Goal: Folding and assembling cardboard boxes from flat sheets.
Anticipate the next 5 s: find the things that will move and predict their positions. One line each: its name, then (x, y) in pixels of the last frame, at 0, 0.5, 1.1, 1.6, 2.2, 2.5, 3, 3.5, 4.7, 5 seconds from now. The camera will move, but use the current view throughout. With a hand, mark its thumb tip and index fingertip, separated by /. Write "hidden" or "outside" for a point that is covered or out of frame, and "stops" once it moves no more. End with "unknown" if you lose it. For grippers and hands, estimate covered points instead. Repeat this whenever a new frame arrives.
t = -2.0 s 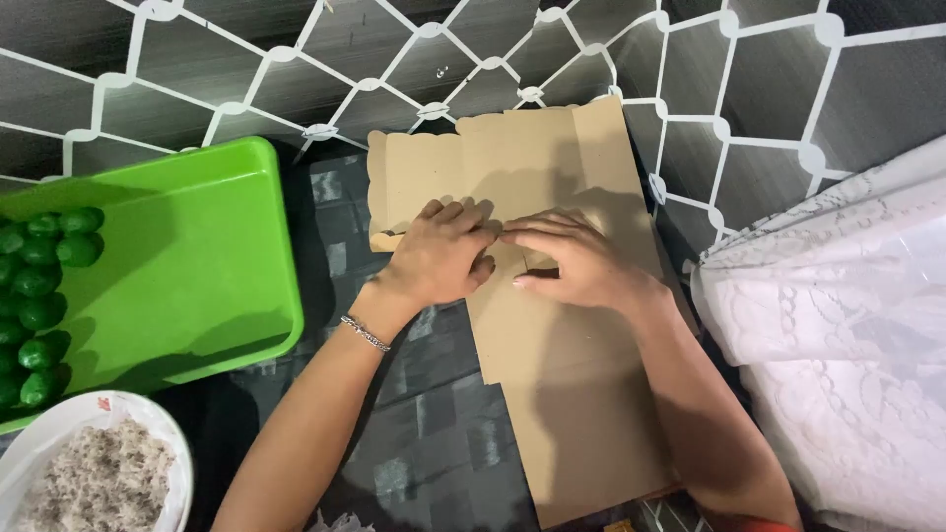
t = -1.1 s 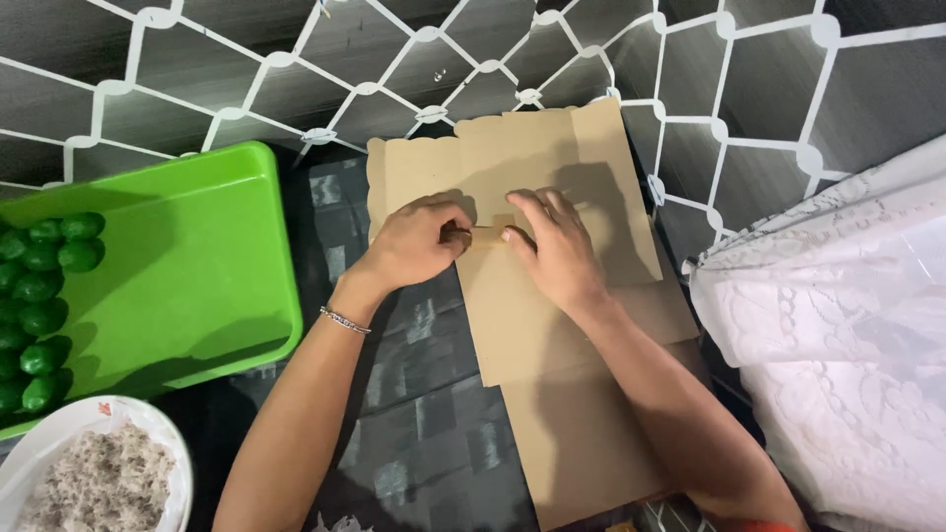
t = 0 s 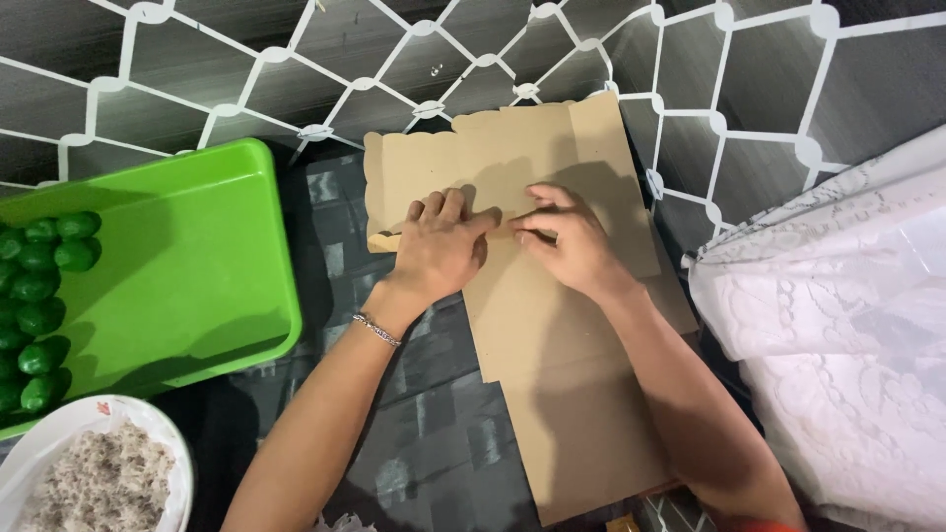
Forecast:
left hand: (484, 240)/(487, 233) (483, 232)/(487, 228) (483, 240)/(499, 229) (483, 234)/(491, 234) (474, 232)/(498, 219) (479, 235)/(497, 226) (482, 226)/(475, 235) (507, 298)/(499, 260) (474, 270)/(467, 264) (471, 266)/(461, 260)
right hand: (523, 238)/(518, 228) (522, 236)/(521, 209) (523, 233)/(529, 197) (523, 238)/(528, 200) (484, 270)/(485, 271) (522, 255)/(537, 264) (526, 253)/(510, 252) (529, 256)/(513, 250) (519, 264)/(513, 261) (535, 257)/(521, 256)

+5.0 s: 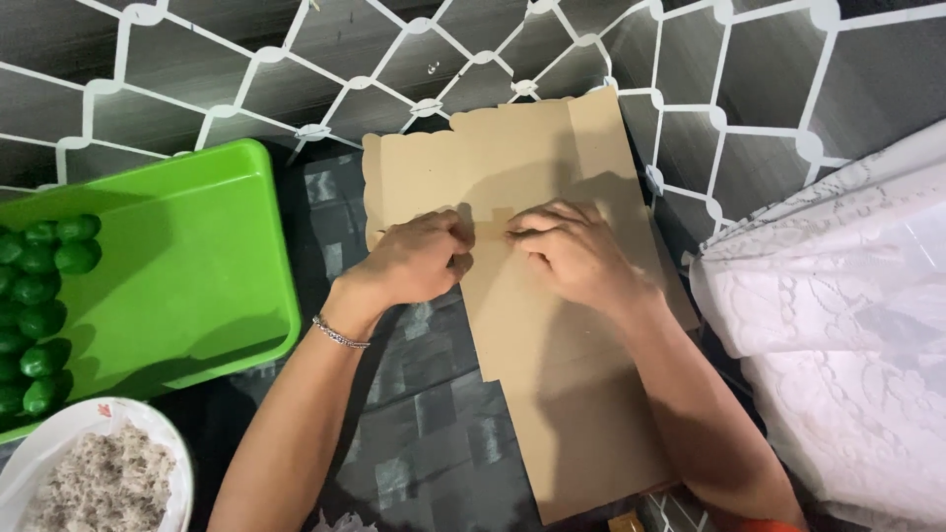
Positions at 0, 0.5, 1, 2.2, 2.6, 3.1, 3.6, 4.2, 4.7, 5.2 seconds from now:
brown cardboard box blank with scalloped flaps: (498, 180) (499, 182) (499, 180) (457, 195) (459, 196) (457, 192) stops
left hand: (470, 264)/(461, 258) (468, 267)/(465, 258) (490, 242)/(477, 235) (446, 271)/(482, 199) (481, 251)/(477, 246) (487, 222)/(473, 201) (485, 227)/(464, 199) (466, 260)/(465, 223) (471, 262)/(467, 228) (474, 249)/(462, 231)
right hand: (534, 255)/(520, 254) (522, 259)/(521, 262) (553, 229)/(546, 233) (524, 306)/(493, 248) (527, 229)/(537, 242) (528, 253)/(521, 188) (516, 264)/(513, 259) (526, 258)/(508, 249) (526, 258)/(504, 245) (534, 261)/(506, 242)

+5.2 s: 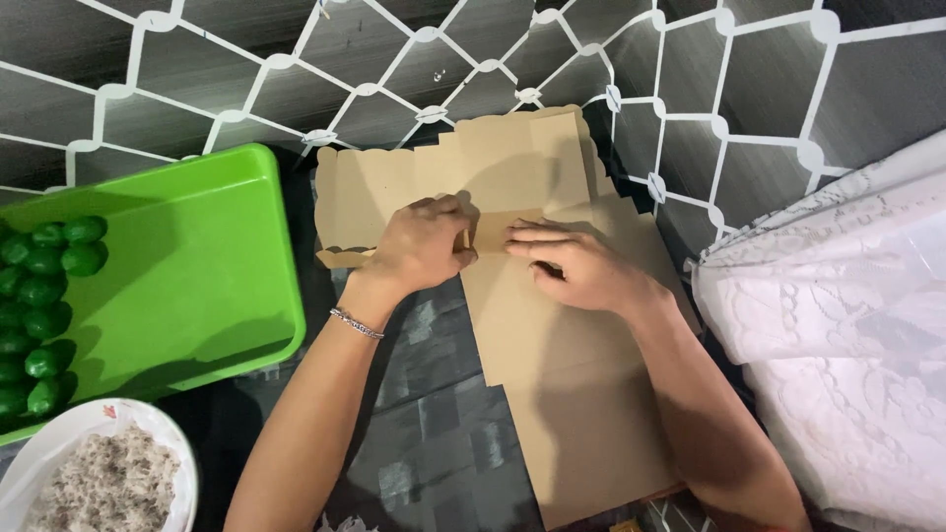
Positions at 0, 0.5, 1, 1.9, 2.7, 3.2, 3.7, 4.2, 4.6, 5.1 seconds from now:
brown cardboard box blank with scalloped flaps: (454, 195) (453, 195) (452, 197) (453, 195) (453, 194) (452, 194) (453, 195) (453, 193) (435, 201) (436, 200)
left hand: (476, 253)/(465, 236) (491, 247)/(482, 223) (486, 250)/(484, 221) (484, 251)/(483, 223) (476, 246)/(469, 233) (473, 248)/(466, 242) (483, 251)/(475, 226) (472, 248)/(475, 220) (509, 265)/(526, 227) (514, 263)/(513, 247)
right hand: (536, 266)/(509, 247) (528, 264)/(505, 244) (540, 269)/(518, 259) (567, 267)/(550, 266) (523, 277)/(490, 266) (522, 278)/(492, 267) (582, 265)/(550, 261) (591, 241)/(599, 219) (585, 269)/(557, 228) (571, 284)/(562, 267)

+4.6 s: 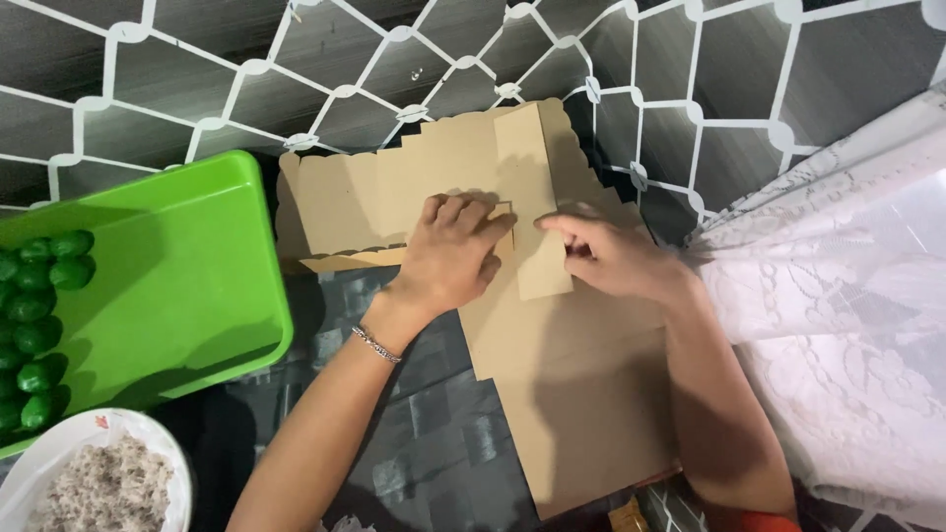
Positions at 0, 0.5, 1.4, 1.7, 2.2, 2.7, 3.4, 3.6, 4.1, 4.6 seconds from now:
left hand: (495, 260)/(510, 221) (500, 258)/(500, 242) (518, 226)/(508, 221) (502, 230)/(496, 223) (501, 228)/(509, 220) (519, 240)/(514, 222) (499, 240)/(500, 223) (495, 239)/(502, 222) (531, 241)/(522, 204) (516, 245)/(515, 221)
right hand: (571, 261)/(541, 221) (557, 276)/(547, 259) (543, 228)/(550, 231) (526, 245)/(538, 258) (534, 260)/(536, 262) (554, 260)/(545, 263) (549, 267)/(519, 257) (536, 265)/(513, 234) (572, 245)/(550, 238) (559, 262)/(530, 252)

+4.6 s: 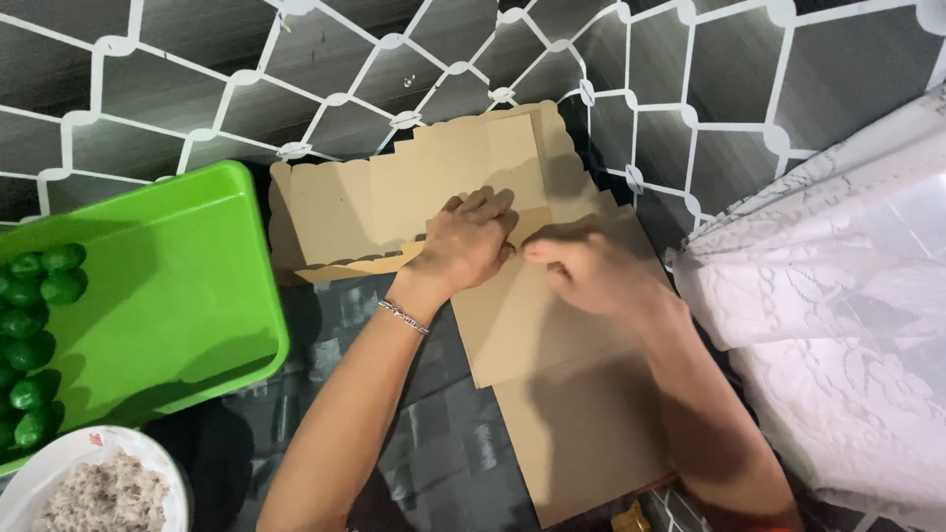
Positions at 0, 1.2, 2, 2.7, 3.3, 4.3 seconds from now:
brown cardboard box blank with scalloped flaps: (409, 204) (416, 207) (593, 187) (435, 242) (419, 206) (413, 222)
left hand: (511, 250)/(509, 227) (503, 250)/(510, 231) (429, 213)/(442, 206) (215, 163)/(197, 120) (340, 292)/(344, 281) (333, 338)/(336, 336)
right hand: (554, 267)/(525, 258) (563, 206)/(557, 184) (645, 222)/(660, 208) (482, 293)/(443, 283) (451, 262)/(429, 242) (365, 331)/(325, 293)

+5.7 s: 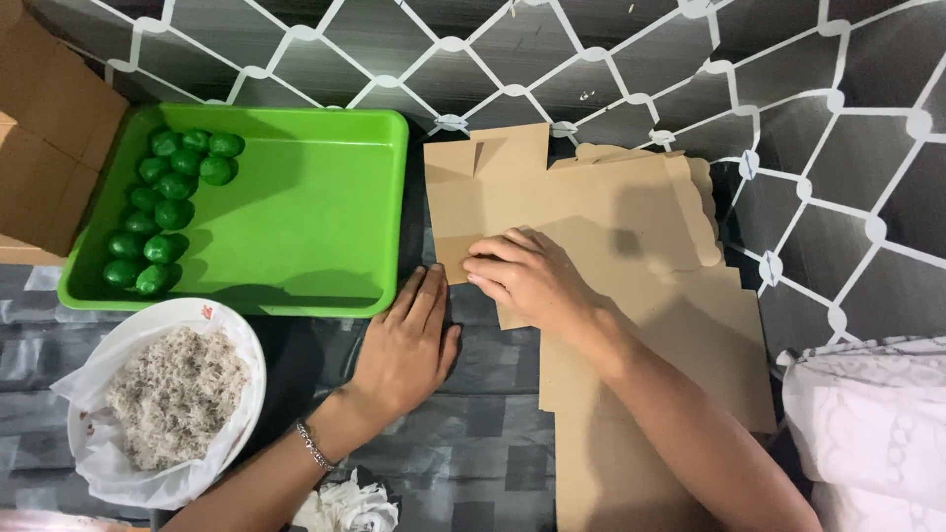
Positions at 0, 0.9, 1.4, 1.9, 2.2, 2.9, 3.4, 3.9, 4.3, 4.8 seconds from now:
brown cardboard box blank with scalloped flaps: (565, 222) (563, 222) (560, 219) (560, 217) (560, 216) (565, 220) (565, 218) (562, 226) (552, 238) (562, 254)
left hand: (457, 324)/(446, 281) (455, 329)/(444, 279) (454, 327)/(445, 278) (455, 327)/(444, 279) (454, 328)/(445, 277) (480, 346)/(485, 284) (482, 347)/(462, 287) (480, 346)/(447, 288) (466, 334)/(446, 284) (466, 339)/(464, 288)
right hand: (473, 273)/(462, 266) (487, 297)/(476, 294) (489, 297)/(472, 287) (472, 309)/(461, 297) (520, 285)/(499, 280) (509, 289)/(518, 304) (525, 277)/(494, 274) (524, 281)/(510, 283) (508, 340)/(492, 290) (514, 265)/(488, 247)

